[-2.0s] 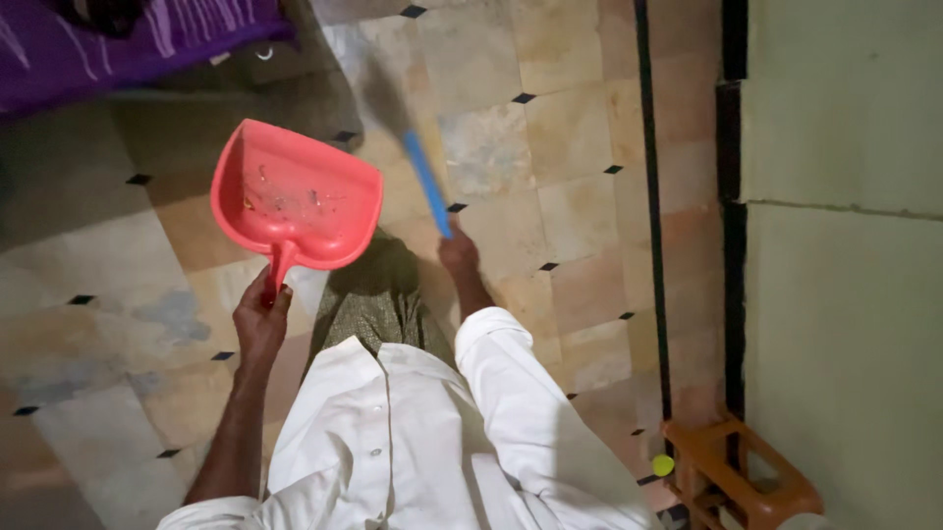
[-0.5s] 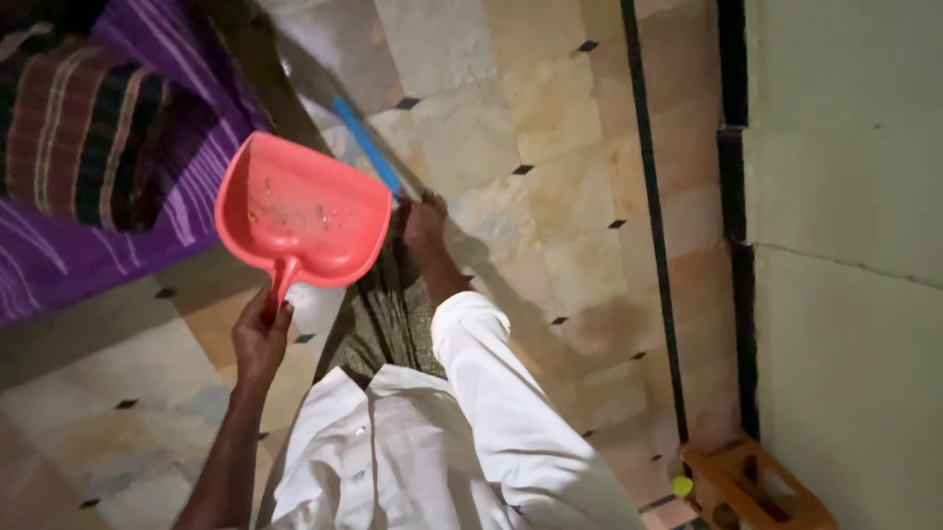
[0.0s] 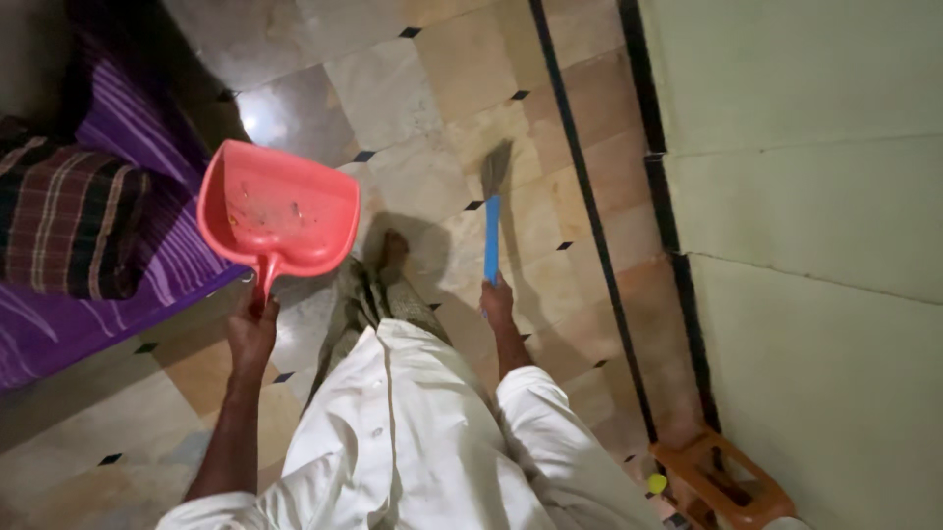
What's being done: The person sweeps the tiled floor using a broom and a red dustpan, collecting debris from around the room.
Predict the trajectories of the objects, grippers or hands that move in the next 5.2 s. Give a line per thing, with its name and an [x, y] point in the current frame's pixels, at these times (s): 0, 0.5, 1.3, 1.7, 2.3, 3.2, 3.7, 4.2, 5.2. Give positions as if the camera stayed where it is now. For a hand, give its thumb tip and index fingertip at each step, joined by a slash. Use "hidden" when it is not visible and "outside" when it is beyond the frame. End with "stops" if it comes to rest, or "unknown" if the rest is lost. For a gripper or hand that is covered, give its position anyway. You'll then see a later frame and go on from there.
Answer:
red plastic dustpan: [278, 213] [275, 162] [248, 87] [187, 21] [208, 32] [199, 25] [171, 34] [204, 13] outside
broom with blue handle: [492, 215] [477, 217] [390, 140] [291, 123] [458, 71] [432, 34] outside outside outside
left hand: [276, 298]/[258, 275] [282, 256]/[266, 231] [225, 181]/[212, 157] [170, 126]/[160, 102] [189, 127]/[177, 99] [187, 115]/[173, 90] [172, 128]/[157, 107] [199, 106]/[182, 81] [280, 56]/[273, 39]
right hand: [482, 278]/[490, 263] [497, 274]/[490, 281] [426, 225]/[425, 222] [343, 221]/[345, 194] [433, 172]/[449, 155] [409, 147]/[421, 131] [360, 78]/[368, 78] [391, 63]/[384, 67] outside

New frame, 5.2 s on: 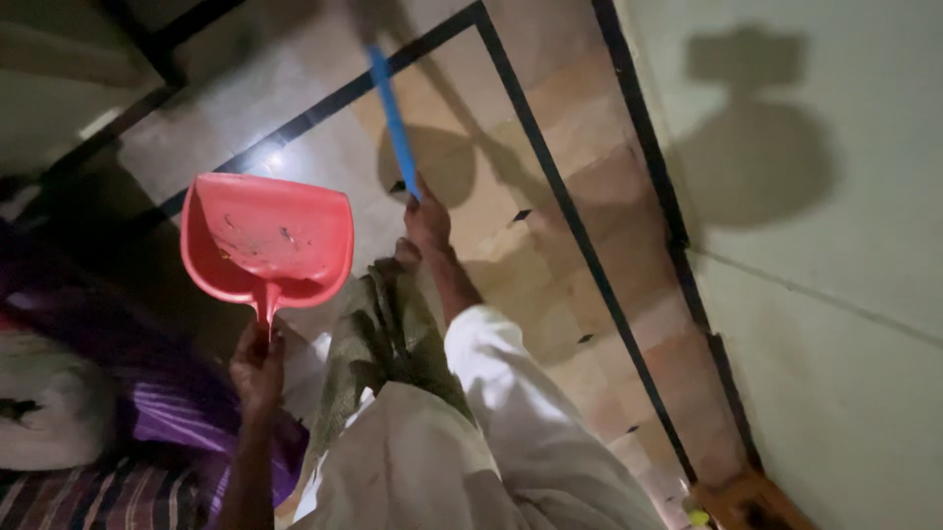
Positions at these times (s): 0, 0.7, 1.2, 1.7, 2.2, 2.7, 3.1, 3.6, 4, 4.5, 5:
red plastic dustpan: [267, 244] [275, 231] [309, 209] [285, 245] [316, 335] [343, 341] [380, 401] [385, 450] [400, 487] [414, 515] outside
broom with blue handle: [383, 79] [538, 70] [476, 151] [525, 250] [447, 337] [545, 336] [509, 403] [538, 410] [567, 409] [506, 466] [591, 458]
left hand: [278, 338]/[268, 322] [284, 324]/[273, 304] [302, 305]/[293, 286] [296, 333]/[285, 314] [318, 402]/[313, 390] [349, 414]/[339, 396] [394, 460]/[390, 455] [402, 507]/[394, 501] outside/[410, 526] outside outside
right hand: [410, 200]/[417, 174] [516, 141]/[516, 139] [459, 259]/[465, 251] [498, 317]/[507, 303] [478, 415]/[484, 384] [538, 418]/[550, 396] [546, 460]/[545, 436] [569, 487]/[573, 463] [590, 471]/[594, 450] [562, 518]/[557, 496] [609, 509]/[612, 489]

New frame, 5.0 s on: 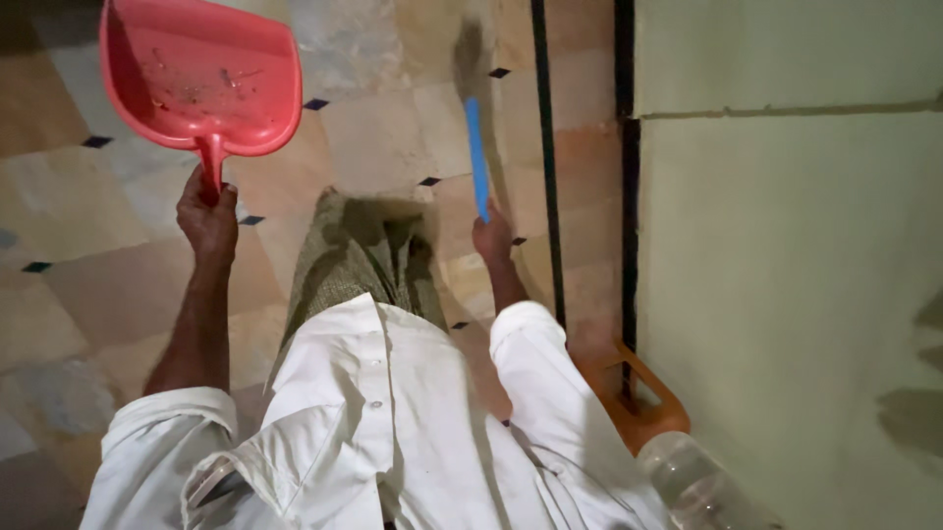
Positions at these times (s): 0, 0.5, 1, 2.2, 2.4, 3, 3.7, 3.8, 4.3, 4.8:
red plastic dustpan: [202, 79] [265, 154] [276, 190] [318, 227] [308, 239] [302, 270] [323, 269] [327, 270] [358, 261] [399, 276]
broom with blue handle: [474, 124] [466, 189] [462, 229] [541, 241] [506, 265] [540, 285] [532, 301] [545, 308] [532, 347] [513, 305]
left hand: [231, 189]/[207, 163] [295, 247]/[277, 225] [313, 276]/[293, 257] [336, 311]/[318, 289] [328, 321]/[310, 302] [319, 348]/[301, 329] [331, 350]/[316, 329] [334, 349]/[319, 328] [353, 342]/[341, 321] [397, 352]/[384, 333]
right hand: [476, 216]/[487, 191] [508, 262]/[506, 239] [520, 308]/[517, 286] [564, 316]/[565, 294] [541, 358]/[541, 335] [533, 366]/[550, 352] [525, 336]/[522, 340] [528, 355]/[524, 361] [514, 378]/[510, 379] [560, 388]/[563, 364]

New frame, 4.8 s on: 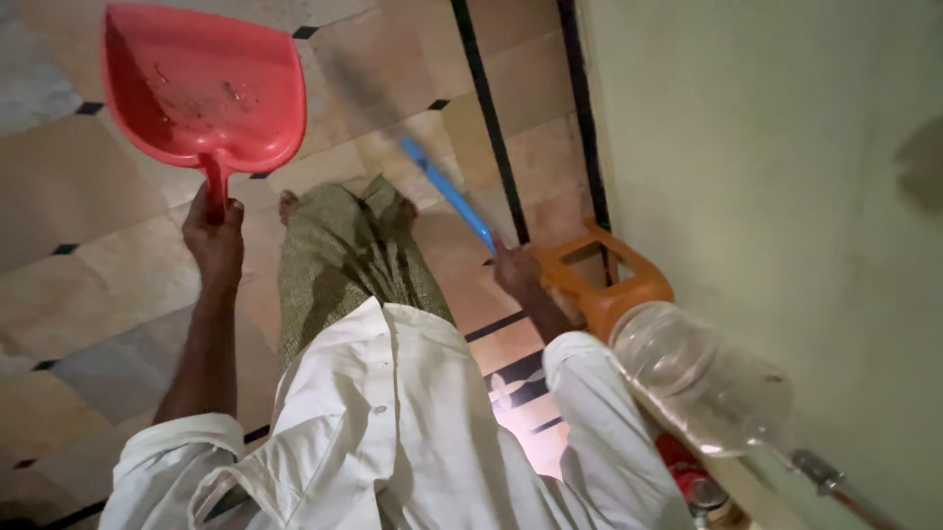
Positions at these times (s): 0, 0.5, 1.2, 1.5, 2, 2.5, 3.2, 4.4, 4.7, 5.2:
red plastic dustpan: [205, 93] [228, 126] [220, 153] [196, 164] [185, 213] [146, 274] [120, 315] [209, 378] [210, 390] [195, 425]
broom with blue handle: [417, 156] [470, 58] [466, 78] [376, 128] [433, 112] [319, 307] [310, 251] [368, 346] [444, 234] [358, 392]
left hand: [236, 204]/[213, 180] [273, 229]/[247, 209] [275, 249]/[249, 232] [259, 254]/[232, 237] [244, 297]/[218, 280] [220, 343]/[195, 329] [212, 366]/[184, 358] [285, 413]/[258, 407] [283, 418]/[256, 413] [274, 448]/[245, 444]
right hand: [494, 255]/[494, 225] [530, 152]/[526, 124] [525, 158]/[520, 133] [478, 212]/[466, 185] [481, 194]/[478, 167] [397, 311]/[407, 311] [408, 304]/[416, 300] [438, 340]/[440, 334] [504, 283]/[499, 263] [434, 374]/[429, 363]

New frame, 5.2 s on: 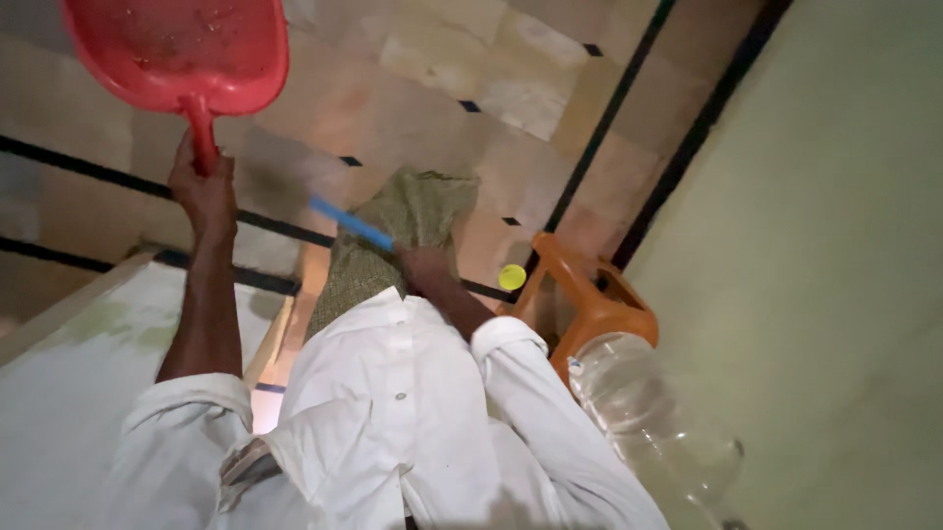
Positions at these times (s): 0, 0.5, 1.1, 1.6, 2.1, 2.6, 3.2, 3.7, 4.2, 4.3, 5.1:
red plastic dustpan: [177, 44] [107, 92] [66, 117] [56, 126] [40, 142] outside outside outside outside outside outside
broom with blue handle: [327, 211] [481, 124] [273, 259] [443, 101] [216, 227] [362, 12] [189, 199] outside [109, 160] [111, 118] [32, 126]
left hand: [228, 158]/[202, 123] [173, 198]/[142, 168] [142, 218]/[116, 195] [131, 229]/[104, 206] [126, 238]/[109, 222] [104, 247]/[86, 239] [74, 249]/[41, 244] [57, 265]/[26, 263] outside outside outside
right hand: [412, 254]/[412, 243] [493, 221]/[504, 202] [331, 279]/[334, 273] [442, 192]/[456, 181] [304, 249]/[298, 232] [398, 117]/[416, 99] [290, 190]/[290, 179] [320, 73]/[327, 71] [223, 177]/[212, 158] [220, 156]/[211, 135] [147, 131]/[133, 117]

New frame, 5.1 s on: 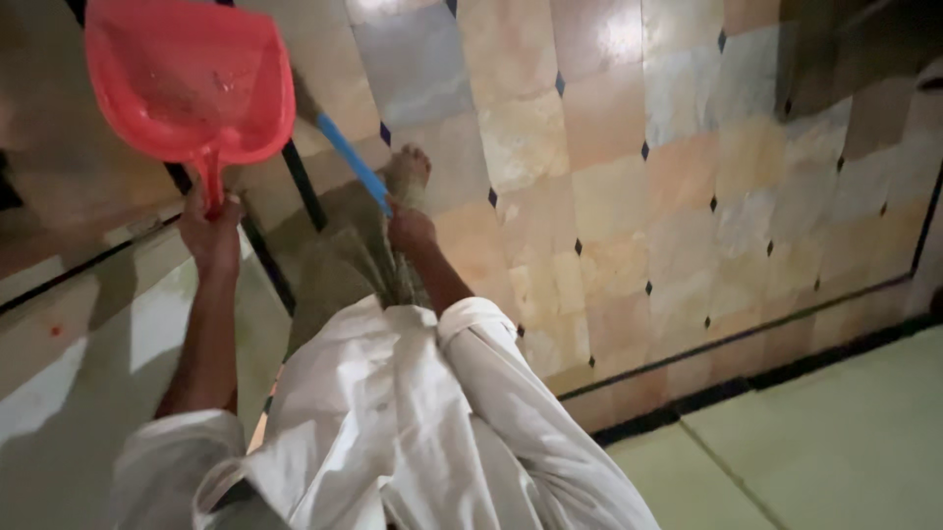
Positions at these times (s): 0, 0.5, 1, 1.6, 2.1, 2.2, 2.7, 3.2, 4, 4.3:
red plastic dustpan: [192, 85] [206, 34] [205, 25] outside outside outside outside outside outside outside
broom with blue handle: [333, 135] [536, 128] [330, 44] [551, 33] outside outside outside outside outside outside
left hand: [233, 203]/[219, 176] [250, 155]/[231, 127] [258, 152]/[241, 139] [254, 111]/[228, 86] [232, 65]/[206, 43] [223, 56]/[194, 33] [204, 16]/outside outside outside outside
right hand: [397, 217]/[393, 195] [512, 203]/[513, 196] [401, 129]/[398, 105] [517, 118]/[519, 115] [403, 42]/[396, 14] [435, 31]/[430, 11] [474, 18]/[473, 25] outside outside outside

